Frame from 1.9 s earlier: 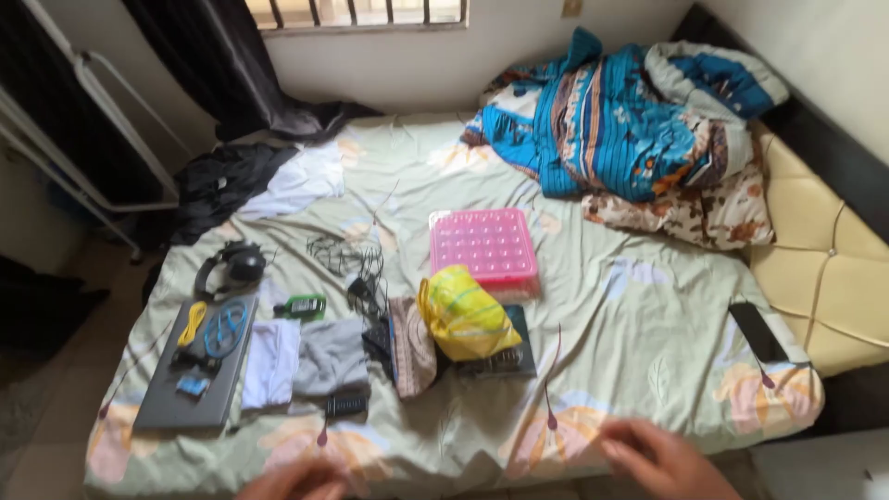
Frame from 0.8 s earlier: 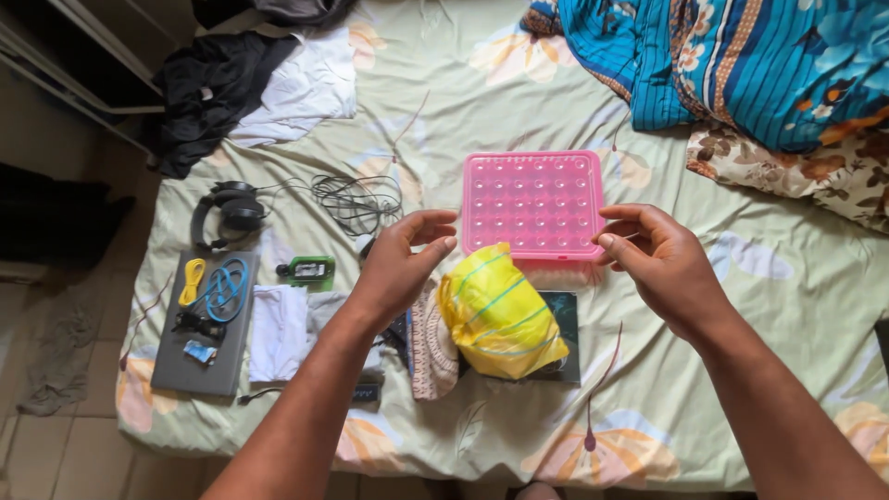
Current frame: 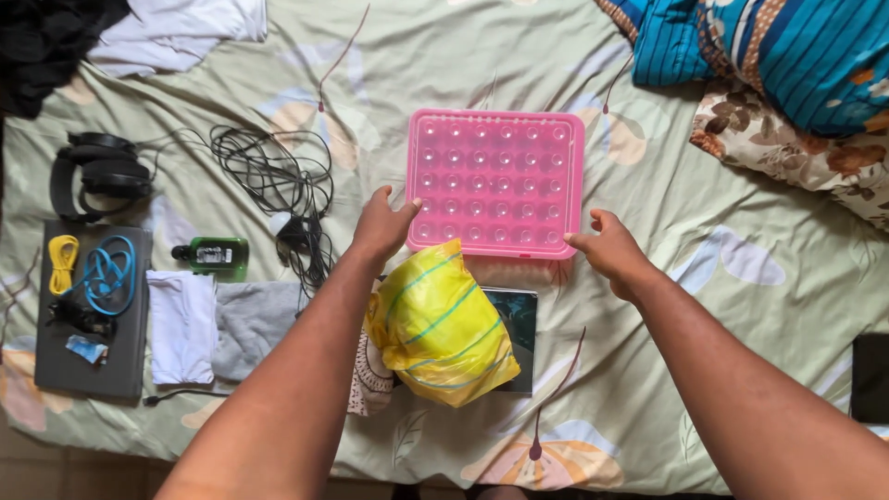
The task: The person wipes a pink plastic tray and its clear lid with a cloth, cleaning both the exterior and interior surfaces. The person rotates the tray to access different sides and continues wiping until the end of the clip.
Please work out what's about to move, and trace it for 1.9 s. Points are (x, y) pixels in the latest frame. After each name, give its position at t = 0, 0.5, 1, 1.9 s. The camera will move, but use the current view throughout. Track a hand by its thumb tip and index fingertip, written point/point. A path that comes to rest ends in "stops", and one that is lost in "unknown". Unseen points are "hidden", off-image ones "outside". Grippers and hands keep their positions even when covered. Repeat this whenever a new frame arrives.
pink plastic egg tray: (495, 185) (497, 177) (514, 161) (545, 433)
clear plastic lid: (495, 182) (497, 173) (515, 147) (536, 488)
left hand: (424, 203)/(390, 192) (426, 203)/(405, 190) (380, 171)/(365, 152) outside
right hand: (563, 237)/(594, 215) (569, 213)/(587, 203) (647, 193)/(650, 184) outside

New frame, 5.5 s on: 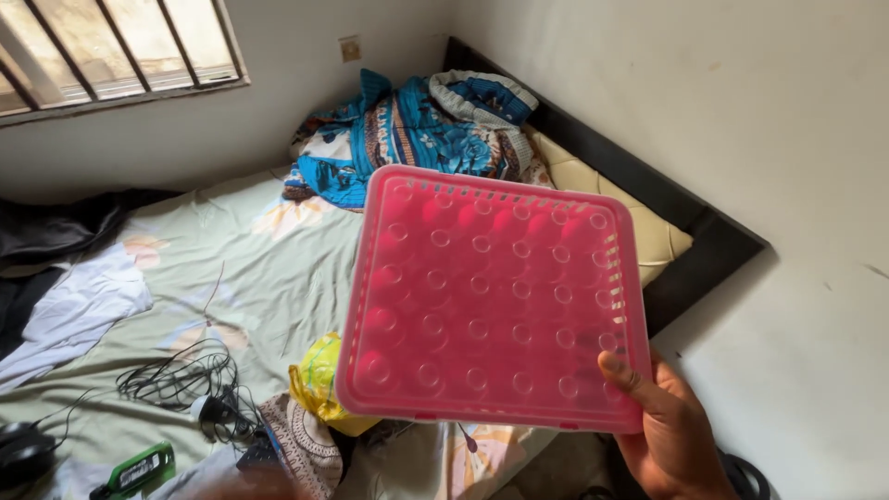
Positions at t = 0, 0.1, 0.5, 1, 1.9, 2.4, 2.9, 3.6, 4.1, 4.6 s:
pink plastic egg tray: (497, 299) (495, 304) (535, 344) (713, 497) outside outside outside outside outside outside
clear plastic lid: (497, 297) (495, 303) (535, 342) (714, 496) outside outside outside outside outside outside
right hand: (606, 356)/(600, 329) (609, 363)/(603, 333) (667, 443)/(664, 401) outside outside unknown

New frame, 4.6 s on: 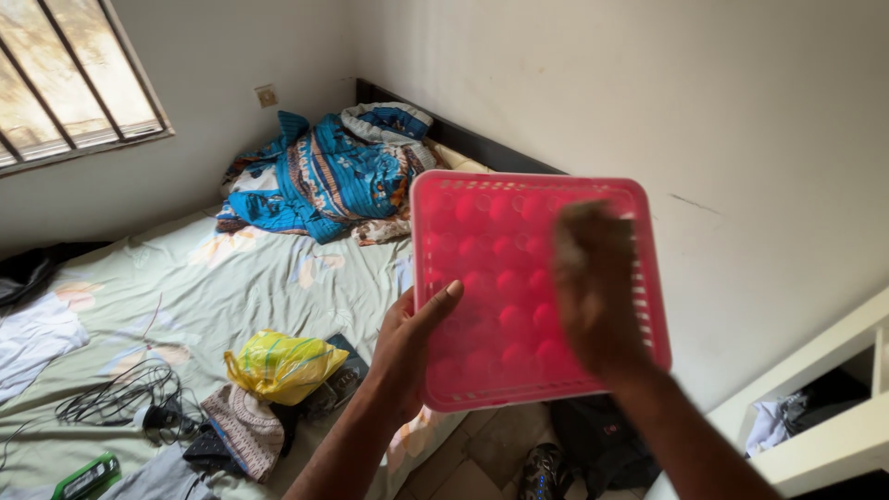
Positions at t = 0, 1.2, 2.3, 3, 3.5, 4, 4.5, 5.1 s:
pink plastic egg tray: (535, 287) (530, 267) (531, 216) (526, 249) (483, 234) (508, 248) (540, 260) (498, 292)
clear plastic lid: (535, 286) (530, 266) (532, 214) (526, 247) (483, 232) (508, 247) (540, 257) (499, 282)
gray-brown cloth: (586, 236) (616, 177) (582, 318) (642, 261) (629, 301) (610, 335) (650, 316) (632, 312)
left hand: (458, 287)/(465, 288) (466, 279)/(465, 264) (493, 263)/(482, 251) (434, 232)/(461, 239) (441, 247)/(442, 261) (458, 276)/(482, 283) (458, 330)/(391, 268) (493, 358)/(512, 303)
right hand: (567, 247)/(560, 238) (604, 176)/(592, 172) (599, 274)/(592, 306) (608, 256)/(613, 250) (609, 280)/(596, 279) (580, 295)/(586, 290) (599, 291)/(639, 322) (592, 290)/(621, 315)

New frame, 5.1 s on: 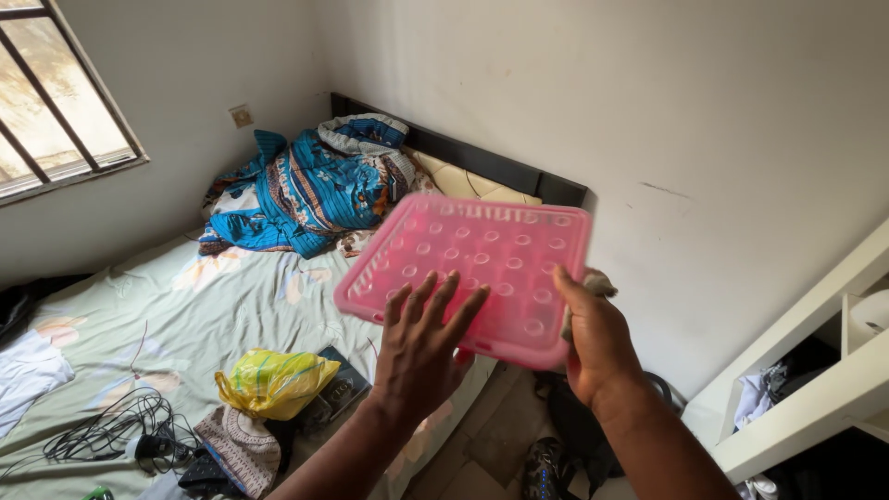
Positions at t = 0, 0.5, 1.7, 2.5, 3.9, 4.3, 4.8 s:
pink plastic egg tray: (469, 281) (498, 282) (501, 300) (493, 280) (461, 227) (458, 227) (447, 227)
clear plastic lid: (469, 271) hidden (405, 291) (471, 434) (350, 173) (358, 145) (337, 154)
gray-brown cloth: (594, 289) (531, 256) (561, 205) (432, 232) (583, 182) (549, 191) (561, 228)
left hand: (470, 345)/(482, 289) (503, 343)/(468, 298) (490, 267)/(456, 255) (393, 231)/(426, 225) (418, 206)/(411, 202) (437, 216)/(414, 201) (408, 203)/(403, 197)
right hand: (556, 271)/(586, 293) (513, 288)/(533, 223) (532, 236)/(547, 196) (441, 292)/(417, 237) (586, 189)/(588, 183) (535, 192)/(521, 194) (573, 208)/(560, 211)

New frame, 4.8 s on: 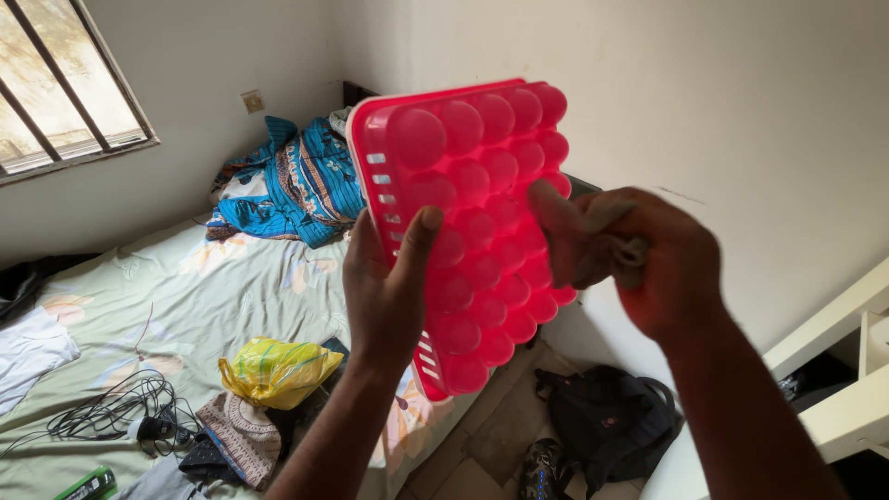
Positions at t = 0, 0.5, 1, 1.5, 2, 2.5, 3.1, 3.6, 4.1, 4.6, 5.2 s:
pink plastic egg tray: (468, 233) (454, 221) (460, 222) (424, 229) (468, 271) (511, 318) (524, 348) (471, 333) (468, 223) (421, 222) (408, 206)
clear plastic lid: (357, 153) (342, 146) (352, 141) (288, 206) (484, 413) (517, 459) (521, 261) (492, 285) (468, 178) (421, 195) (419, 186)
gray-brown cloth: (586, 239) (631, 251) (530, 212) (457, 299) (596, 239) (636, 244) (596, 239) (557, 306) (590, 276) (546, 325) (543, 318)
left hand: (430, 208)/(423, 200) (416, 199)/(410, 187) (422, 196)/(421, 189) (330, 204)/(358, 209) (349, 223)/(398, 226) (409, 249)/(436, 248) (538, 339)/(516, 318) (507, 349)/(492, 293) (481, 238)/(374, 197) (419, 216)/(450, 219) (424, 207)/(424, 189)
right hand: (600, 218)/(586, 221) (670, 262)/(619, 233) (527, 263)/(505, 219) (502, 363)/(461, 347) (622, 260)/(598, 230) (638, 238)/(623, 224) (605, 237)/(569, 216) (531, 351)/(516, 266) (528, 293)/(591, 229) (504, 332)/(544, 270) (499, 335)/(495, 273)

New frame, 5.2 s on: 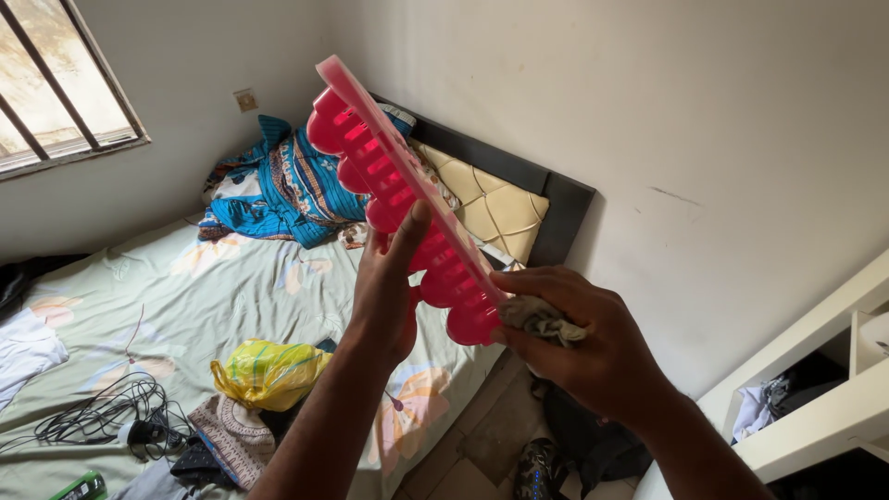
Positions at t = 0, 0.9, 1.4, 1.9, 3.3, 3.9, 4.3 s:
pink plastic egg tray: (406, 208) (421, 244) (428, 279) (408, 301) (471, 335) (418, 271) (405, 266)
clear plastic lid: (417, 187) (443, 224) (510, 244) (619, 274) (646, 293) (561, 215) (515, 205)
gray-brown cloth: (542, 321) (571, 333) (618, 305) (737, 341) (746, 346) (623, 246) (575, 229)
left hand: (422, 209)/(421, 191) (431, 241)/(438, 231) (407, 266)/(447, 275) (324, 286)/(395, 271) (418, 319)/(441, 316) (390, 247)/(411, 257) (375, 252)/(390, 262)
right hand: (498, 338)/(494, 276) (526, 346)/(516, 308) (581, 301)/(586, 275) (708, 309)/(720, 312) (725, 320)/(725, 322) (613, 229)/(615, 230) (565, 213)/(569, 214)

